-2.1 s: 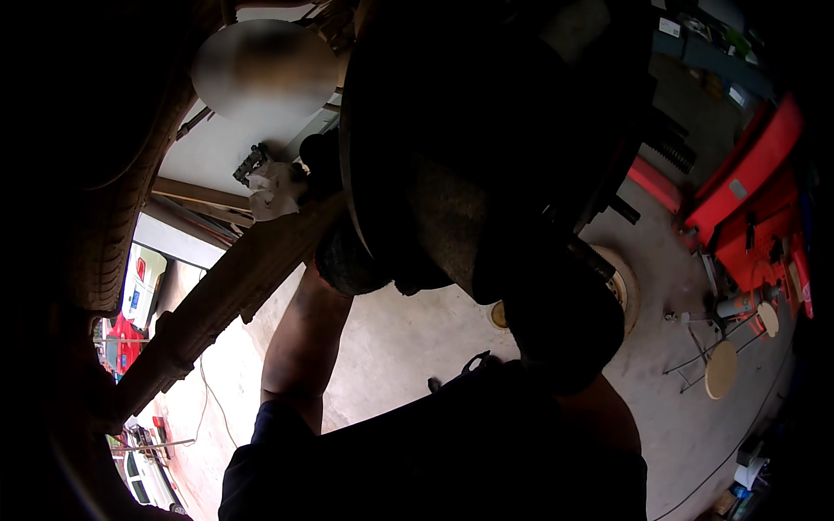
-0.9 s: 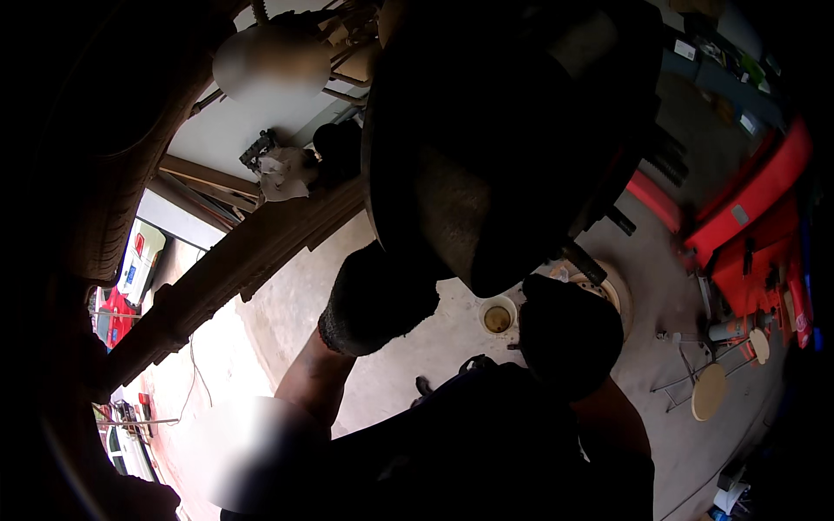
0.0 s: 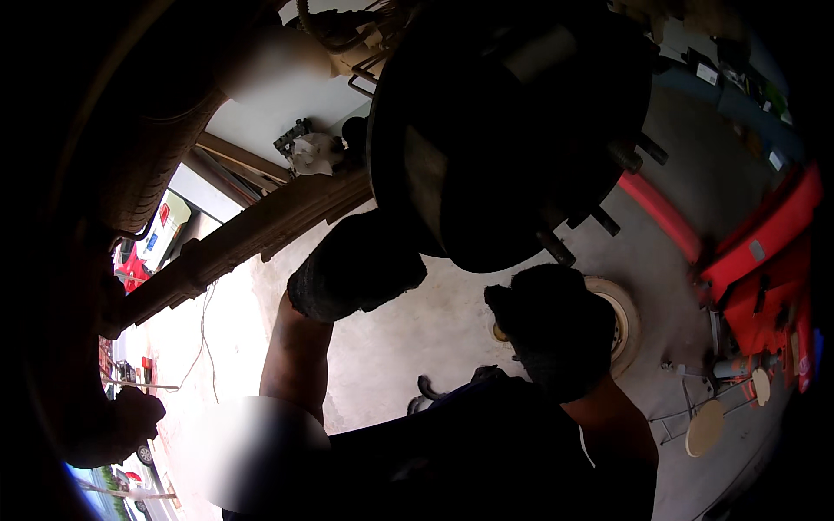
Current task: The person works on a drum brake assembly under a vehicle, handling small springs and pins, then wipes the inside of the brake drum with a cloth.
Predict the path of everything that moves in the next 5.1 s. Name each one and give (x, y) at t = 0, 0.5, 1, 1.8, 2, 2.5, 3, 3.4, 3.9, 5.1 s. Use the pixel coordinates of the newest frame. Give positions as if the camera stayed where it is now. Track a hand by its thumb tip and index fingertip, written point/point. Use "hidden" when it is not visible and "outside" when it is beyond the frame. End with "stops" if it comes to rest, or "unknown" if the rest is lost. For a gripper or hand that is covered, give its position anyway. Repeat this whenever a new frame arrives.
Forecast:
long needle-nose pliers: hidden hidden hidden hidden hidden hidden (595, 48) (686, 135) (651, 335) (610, 362)
left hand: (382, 233)/(395, 241) (420, 245)/(422, 227) (433, 211)/(437, 192) (417, 232)/(422, 214) (409, 260)/(421, 243) (466, 332)/(479, 317) (494, 348)/(503, 335) (548, 322)/(544, 304) (608, 291)/(604, 274) (555, 319)/(555, 284)
right hand: (506, 304)/(503, 274) (501, 278)/(506, 242) (519, 263)/(530, 233) (493, 272)/(503, 248) (490, 277)/(501, 254) (709, 226)/(716, 203) (621, 53)/(596, 26) (691, 155)/(684, 148) (665, 402)/(650, 352) (612, 411)/(601, 396)

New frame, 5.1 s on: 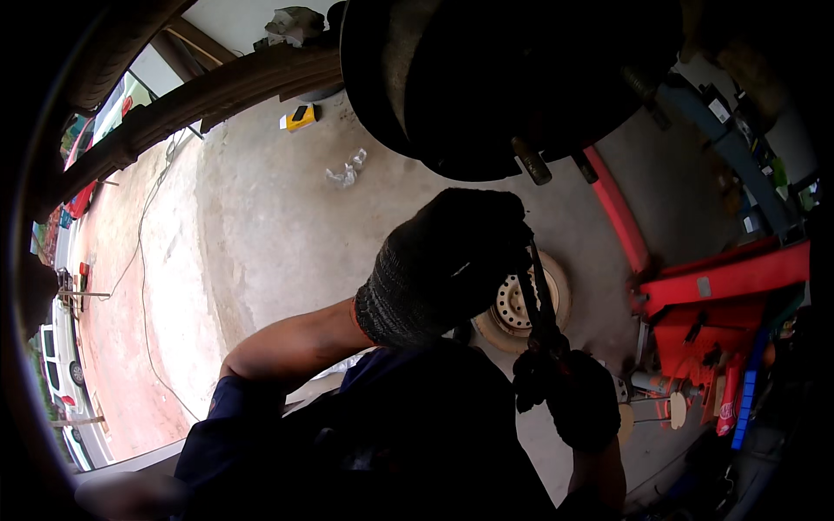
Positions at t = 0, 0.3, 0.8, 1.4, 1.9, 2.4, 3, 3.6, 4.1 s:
long needle-nose pliers: (545, 328) (547, 340) (537, 343) (526, 281) (540, 286) (539, 283) (553, 284) (552, 270) (528, 265)
left hand: (501, 258)/(509, 220) (512, 289)/(539, 262) (502, 300)/(526, 275) (373, 140)/(379, 101) (387, 143)/(402, 105) (410, 156)/(419, 109) (458, 181)/(413, 62) (477, 171)/(417, 55) (445, 153)/(411, 77)
right hand: (538, 381)/(527, 362) (545, 380)/(531, 364) (531, 403)/(519, 372) (534, 386)/(532, 352) (545, 408)/(553, 345) (533, 375)/(543, 348) (563, 380)/(583, 325) (579, 383)/(614, 318) (552, 332)/(553, 293)

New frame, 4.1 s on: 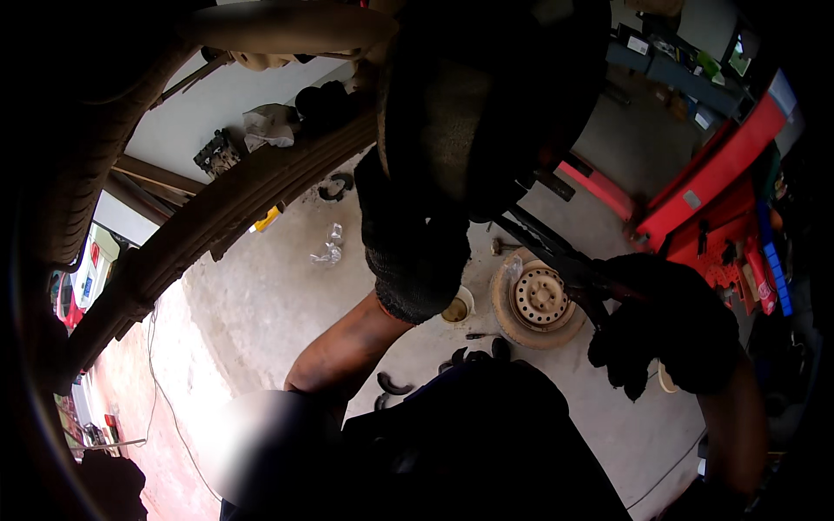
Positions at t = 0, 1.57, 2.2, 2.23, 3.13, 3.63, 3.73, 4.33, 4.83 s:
long needle-nose pliers: (573, 267) (566, 268) (548, 273) (549, 272) (582, 278) (562, 293) (546, 296) (538, 299) (529, 310)
left hand: (461, 203)/(414, 145) (416, 217)/(394, 168) (414, 208)/(392, 159) (418, 206)/(396, 157) (458, 257)/(428, 171) (466, 217)/(417, 172) (450, 209)/(418, 166) (412, 214)/(368, 179) (428, 183)/(388, 153)
right hand: (618, 309)/(598, 279) (593, 322)/(586, 316) (588, 328)/(577, 309) (589, 331)/(578, 311) (618, 337)/(603, 342) (585, 331)/(581, 322) (580, 326)/(571, 319) (573, 315)/(566, 309) (560, 328)/(557, 317)

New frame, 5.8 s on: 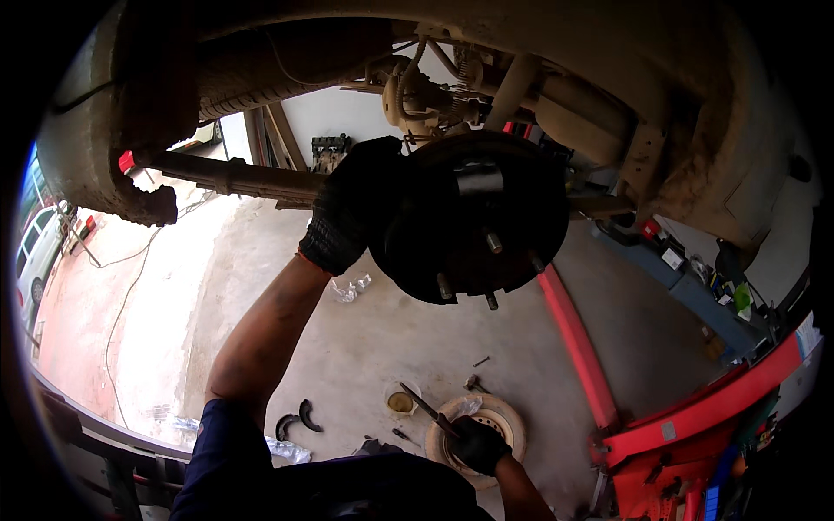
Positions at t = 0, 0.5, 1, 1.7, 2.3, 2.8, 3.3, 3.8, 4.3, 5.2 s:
long needle-nose pliers: (437, 417) (491, 408) (599, 211) (580, 206) (509, 400) (457, 460) (415, 462) (423, 475) (413, 473) (384, 481)
left hand: (385, 173)/(392, 144) (313, 293)/(315, 279) (314, 221)/(331, 216) (345, 199)/(367, 187) (328, 465)/(324, 471) outside outside outside outside outside
right hand: (452, 438)/(455, 434) (515, 430)/(514, 430) (621, 184)/(612, 161) (607, 173)/(601, 162) (508, 425)/(507, 418) (453, 473)/(456, 469) (409, 476)/(412, 466) (429, 483)/(429, 469) (410, 482)/(409, 466) (426, 488)/(427, 488)

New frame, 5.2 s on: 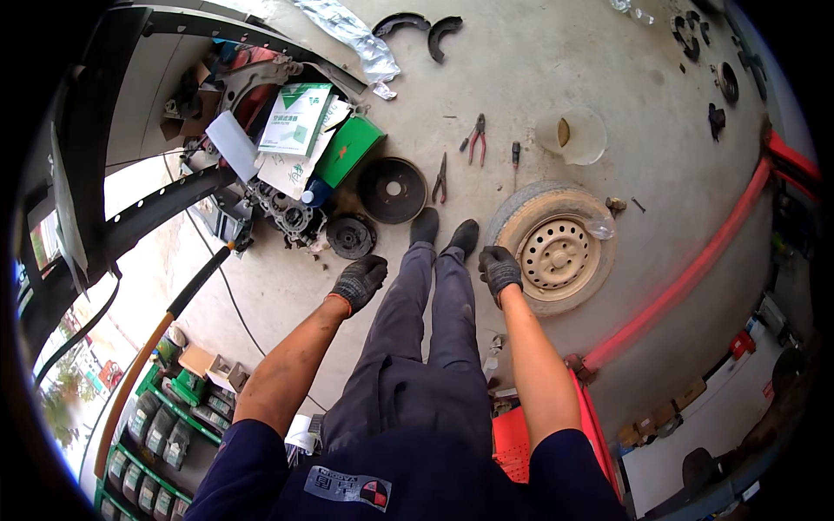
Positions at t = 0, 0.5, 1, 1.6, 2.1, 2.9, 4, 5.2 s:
dark cloth rag: (717, 121) (717, 121) (717, 121) (717, 121) (717, 121) (737, 112) (569, 52) (358, 265)
left hand: (383, 269)/(383, 266) (354, 262)/(352, 262) (412, 125)/(408, 127) outside (663, 26)/(656, 27) (714, 51)/(711, 51) (603, 43)/(597, 64) (365, 279)/(351, 284)
right hand: (481, 256)/(480, 253) (537, 243)/(535, 238) (571, 173)/(572, 169) (637, 38)/(635, 38) (692, 110)/(693, 118) (740, 123)/(737, 124) (577, 45)/(572, 51) (324, 259)/(323, 258)

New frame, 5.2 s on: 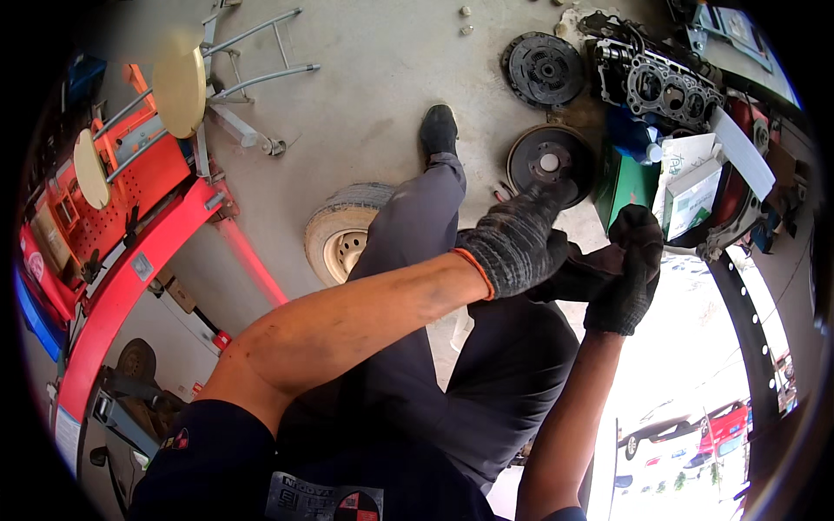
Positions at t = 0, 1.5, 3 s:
dark cloth rag: (582, 271) (527, 141) (543, 139)
black brake drum: (550, 164) (551, 159) (566, 185)
left hand: (555, 231)/(565, 181) (551, 116)/(552, 101) (561, 162)/(585, 146)
right hand: (633, 249)/(632, 227) (522, 133)/(534, 129) (566, 132)/(566, 119)

